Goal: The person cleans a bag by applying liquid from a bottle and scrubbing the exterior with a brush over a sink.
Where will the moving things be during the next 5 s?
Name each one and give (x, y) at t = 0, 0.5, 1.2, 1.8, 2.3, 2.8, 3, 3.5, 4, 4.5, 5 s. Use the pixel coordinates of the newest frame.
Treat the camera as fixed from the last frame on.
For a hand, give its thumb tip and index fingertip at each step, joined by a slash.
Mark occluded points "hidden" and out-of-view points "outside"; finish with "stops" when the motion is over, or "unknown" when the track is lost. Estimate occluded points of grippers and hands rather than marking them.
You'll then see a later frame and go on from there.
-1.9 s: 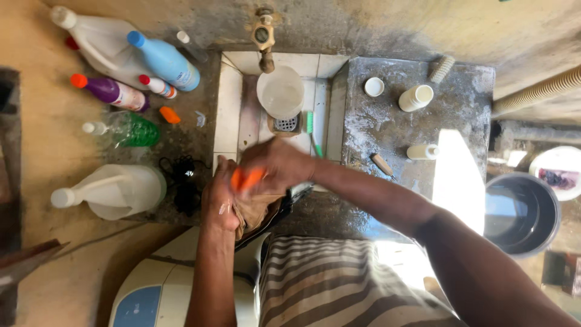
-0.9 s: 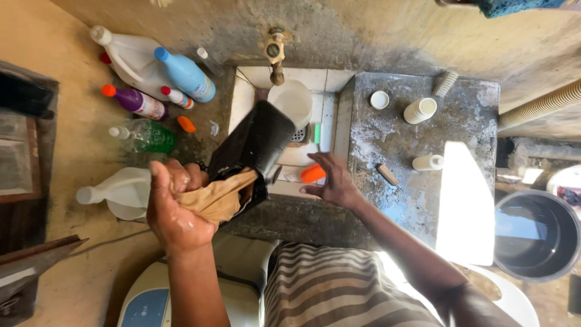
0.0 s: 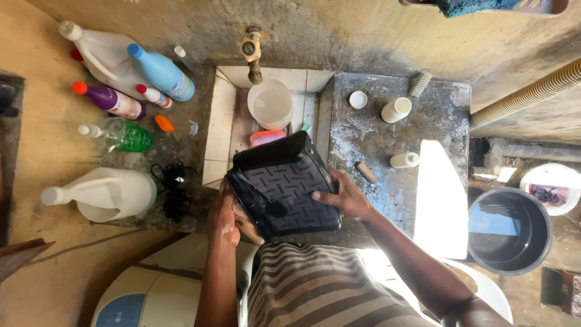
black handbag with tan lining: (283, 189) (297, 196) (300, 182) (280, 186) (246, 193) (249, 194) (252, 198) (270, 201) (271, 204) (250, 208) (227, 206)
left hand: (226, 184)/(232, 178) (217, 169)/(227, 168) (222, 144)/(241, 135) (229, 180)/(230, 170) (218, 174)/(231, 169) (208, 174)/(224, 174) (215, 166)/(225, 169) (249, 158)/(254, 168) (248, 169)/(255, 172) (239, 177)/(240, 172) (267, 198)/(243, 192)
right hand: (315, 195)/(318, 169) (348, 194)/(338, 178) (350, 187)/(341, 185) (332, 182)/(304, 188) (274, 187)/(277, 191) (274, 177)/(272, 183) (278, 182)/(274, 189) (299, 198)/(291, 202) (295, 198)/(285, 195) (270, 202)/(261, 199) (275, 149)/(276, 135)

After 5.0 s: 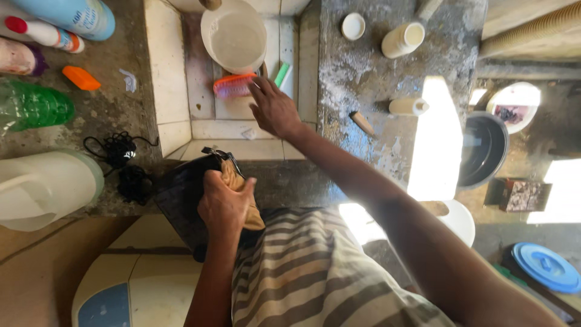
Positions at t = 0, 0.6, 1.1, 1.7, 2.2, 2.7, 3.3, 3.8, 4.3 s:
black handbag with tan lining: (204, 198) (190, 186) (194, 251) (192, 225) (190, 205) (191, 212) (194, 208) stops
orange scrub brush with pink bristles: (236, 86) (238, 82) (238, 159) (238, 244) (274, 176) (244, 217) (234, 209) (224, 187) (208, 171)
left hand: (253, 180)/(221, 176) (215, 170)/(202, 158) (226, 173)/(198, 163) (216, 154)/(203, 132) (201, 194)/(189, 169) (221, 196)/(193, 182) (203, 196)/(198, 179) stops
right hand: (253, 107)/(252, 86) (244, 93)/(242, 72) (217, 152)/(219, 145) (236, 225)/(237, 211) (266, 175)/(271, 155) (237, 216)/(239, 196) (226, 213)/(230, 193) (217, 201)/(224, 182) (215, 190)/(217, 167)

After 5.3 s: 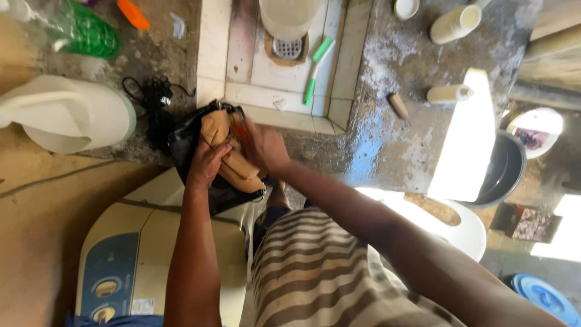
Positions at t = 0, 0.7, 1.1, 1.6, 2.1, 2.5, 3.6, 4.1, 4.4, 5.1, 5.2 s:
black handbag with tan lining: (216, 159) (222, 198) (284, 200) (248, 185) (244, 152) (258, 147) (247, 142) (248, 142) (240, 141) stops
orange scrub brush with pink bristles: (239, 129) (318, 116) (306, 87) (263, 162) (268, 189) (305, 187) (282, 153) (284, 147) (272, 133) (288, 149) (291, 85)
left hand: (226, 145)/(223, 126) (222, 185)/(211, 168) (201, 253)/(221, 218) (224, 211)/(244, 192) (224, 208)/(238, 202) (313, 169)/(282, 171) (267, 150)/(256, 132) (267, 155)/(257, 135) (263, 156)/(259, 143) (258, 149)/(249, 131) (258, 151)/(249, 133)
right hand: (239, 142)/(247, 117) (315, 136)/(316, 100) (324, 95)/(290, 80) (268, 186)/(262, 177) (267, 174)/(256, 169) (298, 170)/(291, 170) (287, 149)/(290, 137) (279, 144)/(283, 131) (268, 135)/(274, 122) (286, 142)/(282, 132) (286, 89)/(293, 65)

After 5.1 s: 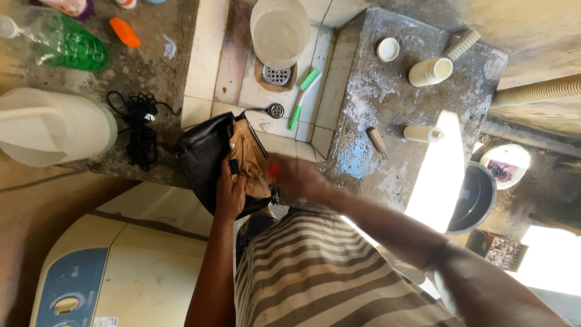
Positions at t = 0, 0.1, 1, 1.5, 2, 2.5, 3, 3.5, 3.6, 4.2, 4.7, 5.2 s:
black handbag with tan lining: (224, 163) (226, 166) (219, 166) (223, 166) (292, 191) (327, 159) (342, 139) (348, 55) (341, 56) (333, 62) (330, 62) (319, 62)
orange scrub brush with pink bristles: (273, 170) (280, 109) (260, 168) (284, 191) (333, 163) stops
left hand: (243, 171)/(235, 152) (242, 173)/(234, 153) (239, 177)/(231, 156) (243, 179)/(245, 170) (235, 215)/(243, 190) (248, 157)/(246, 156) (258, 55)/(247, 31) outside outside (308, 15)/(304, 14) (284, 43)/(291, 37) (294, 24)/(298, 24)
right hand: (271, 166)/(268, 155) (275, 115)/(283, 93) (259, 168)/(264, 156) (269, 188)/(269, 174) (345, 167)/(318, 156) (376, 170)/(367, 139) (382, 156)/(377, 139) (381, 83)/(380, 73) (377, 74)/(379, 64) (359, 76)/(361, 70) (357, 59)/(364, 51) (338, 58)/(358, 47)

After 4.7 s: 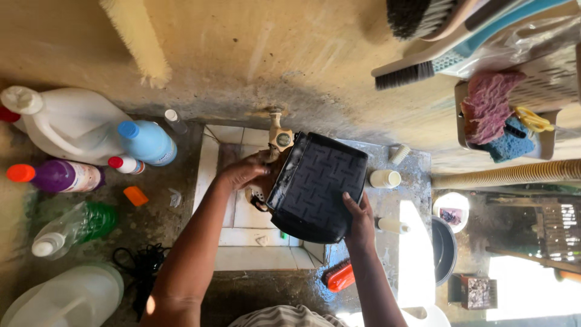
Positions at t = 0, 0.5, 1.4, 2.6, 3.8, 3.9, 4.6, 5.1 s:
black handbag with tan lining: (316, 186) (310, 191) (314, 188) (321, 183) (330, 186) (327, 183) (382, 210) (360, 255)
left hand: (271, 169)/(274, 160) (278, 158)/(278, 151) (285, 153)/(285, 149) (282, 139)/(277, 138) (292, 143)/(284, 140) (292, 142)/(286, 141) (281, 174)/(273, 167) (289, 226)/(283, 199)
right hand: (345, 197)/(345, 184) (334, 205)/(343, 187) (341, 200)/(343, 186) (351, 197)/(358, 174) (353, 199)/(366, 173) (352, 198)/(365, 172) (411, 224)/(434, 180) (393, 261)/(402, 213)

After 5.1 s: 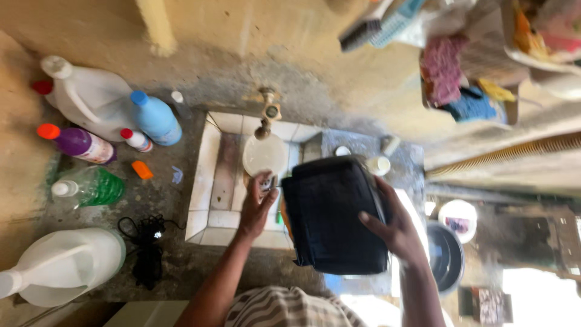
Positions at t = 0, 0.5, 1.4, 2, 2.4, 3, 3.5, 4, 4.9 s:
black handbag with tan lining: (334, 215) (280, 242) (227, 259) (232, 255) (264, 247) (252, 243) (220, 238) (256, 262) (264, 292)
orange scrub brush with pink bristles: (342, 261) (342, 261) (289, 181) (281, 175) (273, 217) (295, 196) (286, 215) (286, 183) (287, 272)
left hand: (274, 193)/(274, 176) (241, 245)/(237, 229) (190, 287)/(180, 277) (200, 274)/(174, 258) (219, 255)/(208, 242) (214, 263)/(202, 248) (182, 275)/(169, 266) (236, 299)/(222, 282) (181, 324)/(211, 301)
right hand: (361, 217)/(372, 180) (336, 217)/(331, 196) (291, 190)/(292, 178) (278, 183)/(276, 177) (266, 242)/(259, 228) (286, 212)/(286, 200) (283, 229)/(283, 220) (291, 198)/(287, 187) outside/(291, 291)

